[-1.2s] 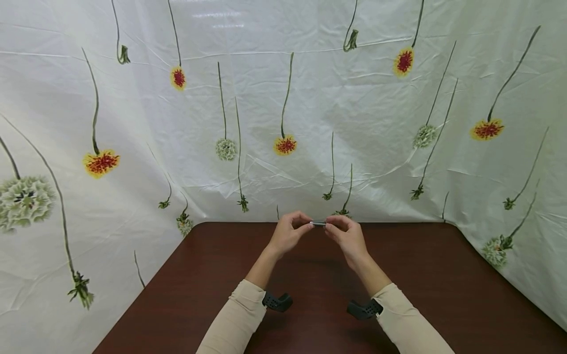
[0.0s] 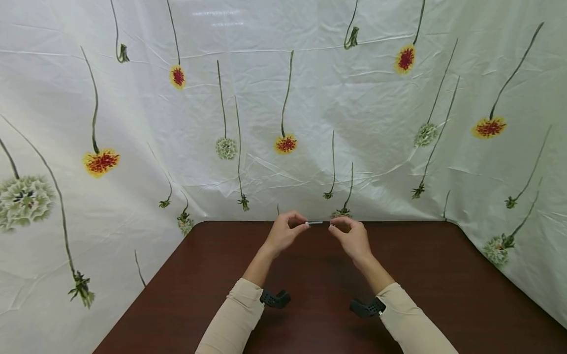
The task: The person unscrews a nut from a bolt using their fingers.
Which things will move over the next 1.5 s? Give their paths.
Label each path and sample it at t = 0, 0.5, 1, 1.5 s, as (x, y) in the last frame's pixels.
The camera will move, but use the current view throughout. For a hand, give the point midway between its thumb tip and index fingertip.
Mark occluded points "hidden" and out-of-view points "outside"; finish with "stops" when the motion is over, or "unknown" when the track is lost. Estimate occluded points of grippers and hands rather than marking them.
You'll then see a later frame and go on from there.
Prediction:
metal bolt: (314, 223) (304, 238) (298, 250) (293, 256)
small metal nut: (330, 223) (341, 234) (359, 249) (372, 255)
left hand: (298, 224) (289, 238) (282, 251) (278, 254)
right hand: (318, 224) (328, 235) (346, 249) (358, 254)

